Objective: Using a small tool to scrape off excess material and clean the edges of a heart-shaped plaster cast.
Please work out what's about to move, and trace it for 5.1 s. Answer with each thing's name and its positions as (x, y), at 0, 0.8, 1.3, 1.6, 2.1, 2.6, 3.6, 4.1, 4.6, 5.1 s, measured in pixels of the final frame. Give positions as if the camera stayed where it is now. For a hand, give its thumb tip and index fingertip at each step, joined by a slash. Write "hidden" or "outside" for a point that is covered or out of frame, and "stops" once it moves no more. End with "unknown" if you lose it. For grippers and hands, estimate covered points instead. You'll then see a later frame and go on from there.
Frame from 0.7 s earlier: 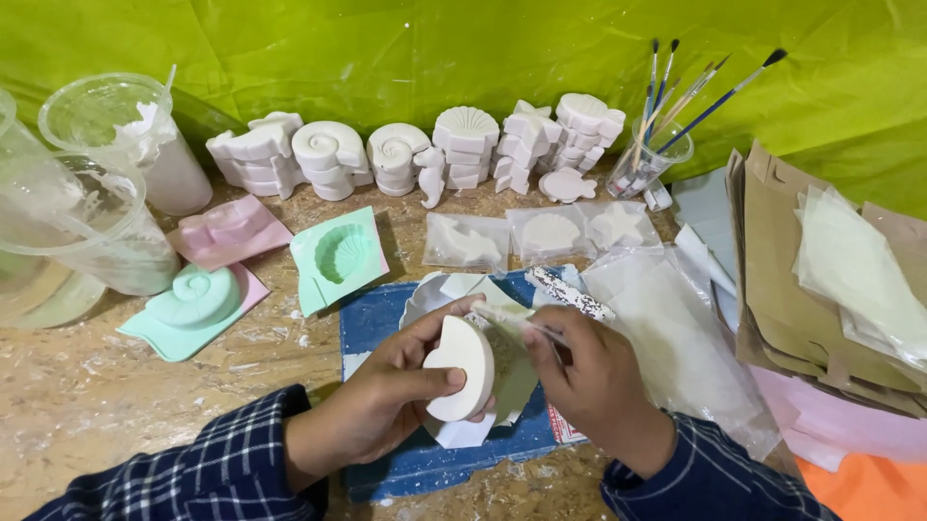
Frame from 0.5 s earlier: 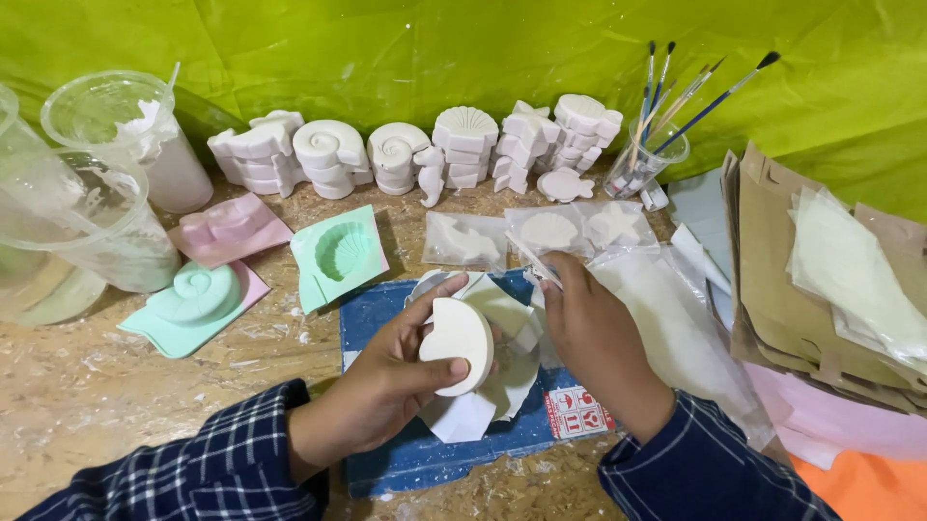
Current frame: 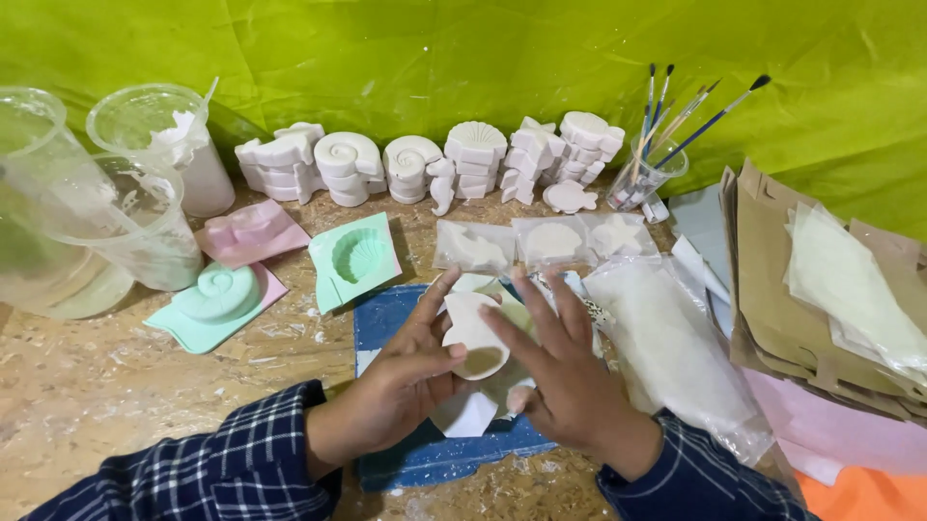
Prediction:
white spiral shell plaster cast: (475, 336) (468, 327) (472, 329) (474, 334) (484, 347) (482, 340) (509, 364) (514, 359) (483, 366) (480, 365)
left hand: (466, 350)/(461, 264) (453, 331)/(451, 262) (477, 361)/(461, 267) (479, 364)/(462, 270) (488, 379)/(476, 277) (479, 371)/(473, 276) (475, 381)/(464, 321) (459, 333)/(477, 296) (474, 362)/(499, 319) (475, 363)/(497, 300)
right hand: (514, 401)/(484, 308) (471, 432)/(440, 374) (491, 392)/(473, 320) (504, 363)/(504, 278) (492, 400)/(466, 324) (511, 377)/(513, 290) (536, 351)/(518, 325) (539, 335)/(530, 319) (519, 426)/(487, 354) (533, 391)/(496, 307)

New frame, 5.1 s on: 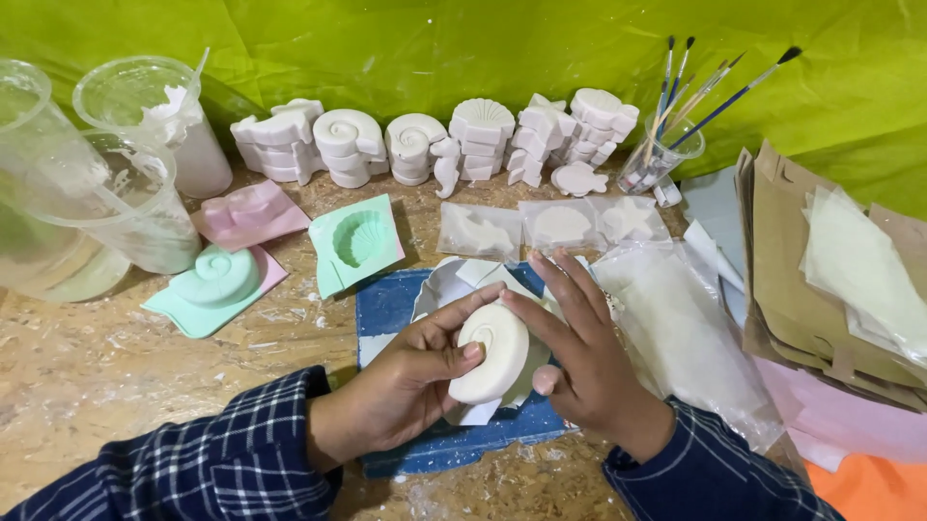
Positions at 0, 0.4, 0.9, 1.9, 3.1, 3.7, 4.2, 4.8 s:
white spiral shell plaster cast: (488, 355) (493, 356) (498, 361) (497, 383) (484, 389) (481, 381) (485, 381) (472, 348)
left hand: (483, 353)/(505, 287) (485, 358)/(507, 302) (484, 356)/(499, 318) (488, 374)/(502, 299) (485, 388)/(504, 295) (485, 375)/(500, 286) (498, 390)/(491, 278) (489, 372)/(477, 267)
right hand: (543, 383)/(505, 295) (543, 402)/(508, 327) (551, 398)/(508, 318) (562, 383)/(494, 335) (537, 420)/(492, 338) (545, 424)/(488, 344) (570, 397)/(532, 331) (509, 372)/(493, 310)

